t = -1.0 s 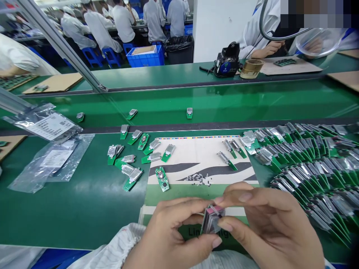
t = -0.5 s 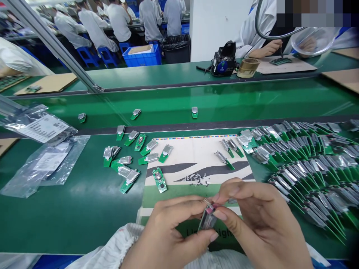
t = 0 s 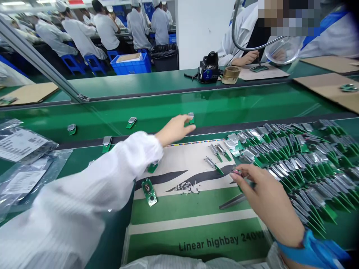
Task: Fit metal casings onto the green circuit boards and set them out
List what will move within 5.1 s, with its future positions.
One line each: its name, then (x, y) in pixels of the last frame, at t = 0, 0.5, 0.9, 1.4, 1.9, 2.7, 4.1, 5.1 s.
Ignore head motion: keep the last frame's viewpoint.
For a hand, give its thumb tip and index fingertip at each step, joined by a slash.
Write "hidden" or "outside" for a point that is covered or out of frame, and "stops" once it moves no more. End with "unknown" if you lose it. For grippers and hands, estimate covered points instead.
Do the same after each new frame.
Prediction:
green circuit board with metal casing: (237, 173) (234, 181) stops
green circuit board with metal casing: (191, 118) (193, 114) (169, 154) (161, 201) (182, 208) (192, 223) (193, 223) (190, 207)
left hand: (196, 130)/(196, 122) (198, 115)/(197, 110) (180, 155)/(177, 138) (171, 201)/(168, 181) (191, 217)/(189, 191) (204, 235)/(207, 212) (201, 237)/(208, 211) (190, 215)/(197, 200)
right hand: (231, 175)/(233, 174) (208, 181)/(204, 185) (204, 179)/(198, 186) (207, 180)/(199, 187) (213, 189)/(209, 192) (209, 216)/(203, 217) (214, 229)/(200, 224) (219, 212)/(221, 201)

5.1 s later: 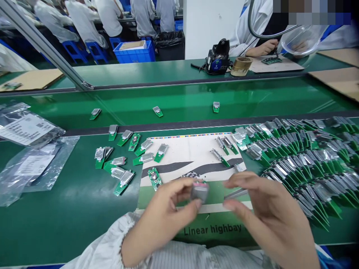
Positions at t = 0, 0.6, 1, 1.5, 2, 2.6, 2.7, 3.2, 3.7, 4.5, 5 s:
green circuit board with metal casing: (199, 193) (194, 194) (212, 224) (205, 220) (203, 217) (187, 209) (183, 208) (159, 197) outside (190, 255) outside
green circuit board with metal casing: (216, 107) hidden hidden hidden (156, 136) (161, 135) stops
green circuit board with metal casing: (158, 111) (158, 111) (158, 111) (168, 105) (148, 131) (160, 130) stops
green circuit board with metal casing: (95, 114) (95, 114) (95, 114) (95, 114) (95, 114) (118, 109) (127, 108) (178, 138) (185, 142) stops
left hand: (198, 200)/(205, 187) (204, 205)/(198, 199) (208, 223)/(211, 220) (201, 213)/(203, 215) (200, 212)/(203, 212) (198, 205)/(194, 209) (192, 211)/(187, 210) (184, 194)/(159, 193) outside/(187, 259) (188, 241)/(193, 216) outside/(242, 268)

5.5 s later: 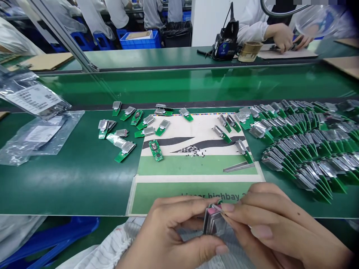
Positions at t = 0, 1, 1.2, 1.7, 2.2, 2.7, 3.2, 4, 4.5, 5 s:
green circuit board with metal casing: (214, 221) (210, 217) (210, 217) (211, 218) (213, 218) (215, 215) (213, 213) (254, 159) (246, 160) (248, 160)
left hand: (227, 252)/(235, 214) (229, 249)/(234, 220) (231, 250)/(234, 211) (233, 254)/(236, 219) (238, 253)/(238, 219) (233, 246)/(236, 219) (228, 230)/(235, 218) (186, 145)/(188, 131) (191, 111)/(189, 108) (194, 110)/(193, 106)
right hand: (244, 213)/(239, 224) (226, 221)/(253, 204) (230, 219)/(255, 205) (229, 217)/(265, 217) (231, 209)/(261, 208) (234, 219)/(264, 206) (229, 211)/(258, 202) (248, 169)/(245, 163) (231, 161)/(230, 158) (207, 150)/(205, 153)

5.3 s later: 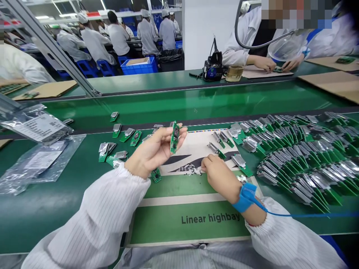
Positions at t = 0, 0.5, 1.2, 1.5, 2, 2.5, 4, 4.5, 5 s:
green circuit board with metal casing: (175, 137) (190, 200) (213, 223) (212, 227) (215, 231) (216, 235) (213, 206) (218, 183) (222, 166)
green circuit board with metal casing: (114, 117) (114, 117) (114, 117) (114, 117) (114, 117) (114, 117) (114, 117) (164, 108) (186, 105)
left hand: (177, 131)/(181, 130) (199, 204)/(197, 184) (218, 239)/(224, 219) (218, 243)/(222, 221) (219, 246)/(221, 217) (224, 256)/(228, 228) (221, 223)/(216, 196) (187, 110)/(186, 105) (190, 108)/(190, 102)
right hand: (204, 167)/(203, 170) (218, 169)/(214, 174) (232, 213)/(230, 211) (231, 217)/(227, 220) (239, 223)/(246, 237) (234, 220)/(256, 254) (217, 200)/(211, 188) (218, 159)/(215, 159) (207, 178)/(201, 185)

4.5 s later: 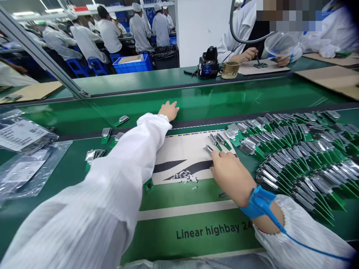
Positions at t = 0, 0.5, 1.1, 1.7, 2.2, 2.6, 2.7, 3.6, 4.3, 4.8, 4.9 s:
green circuit board with metal casing: (215, 193) (219, 172) (219, 172) (219, 172) (219, 172) (219, 172) (219, 172) (219, 172) (219, 172) (219, 172) hidden
green circuit board with metal casing: (156, 113) (180, 107) (186, 227) outside hidden hidden hidden hidden (210, 266) (215, 212) (219, 190)
left hand: (182, 111)/(180, 106) (184, 110)/(185, 103) (194, 214)/(195, 194) outside/(216, 248) outside/(217, 252) outside/(217, 250) outside/(217, 252) outside/(221, 252) (223, 265)/(222, 246) (218, 226)/(215, 206) (225, 216)/(214, 176)
right hand: (216, 164)/(212, 164) (204, 185)/(198, 194) (218, 197)/(212, 203) (238, 246)/(219, 257) (236, 243)/outside (232, 243)/outside (234, 245)/outside (226, 241)/(260, 262) (228, 237)/(242, 240) (217, 209)/(217, 199) (219, 188)/(219, 182)

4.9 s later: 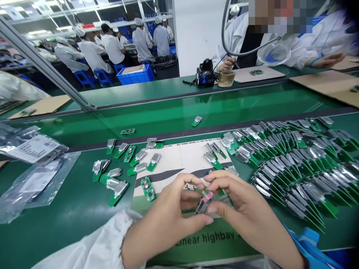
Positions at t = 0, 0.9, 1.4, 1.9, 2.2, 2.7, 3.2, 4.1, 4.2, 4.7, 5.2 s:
green circuit board with metal casing: (204, 203) hidden hidden hidden (195, 174) stops
green circuit board with metal casing: (197, 121) (174, 124) (155, 196) (170, 202) (179, 203) (186, 210) (185, 213) (184, 213) (184, 214) (182, 212) (184, 207)
left hand: (214, 224)/(205, 188) (179, 126)/(180, 120) (159, 195)/(162, 183) (175, 211)/(177, 191) (179, 208)/(185, 188) (188, 222)/(191, 198) (191, 230)/(188, 211) (189, 229)/(187, 209) (189, 228)/(187, 211) (191, 226)/(186, 212) (189, 218)/(192, 209)
right hand: (209, 199)/(209, 194) (190, 178)/(190, 181) (193, 181)/(191, 186) (196, 184)/(191, 192) (201, 188)/(197, 189) (201, 194)/(194, 196) (200, 210)/(187, 206) (199, 217)/(182, 204) (199, 218)/(182, 206) (190, 204)/(180, 205) (192, 198)/(188, 203)

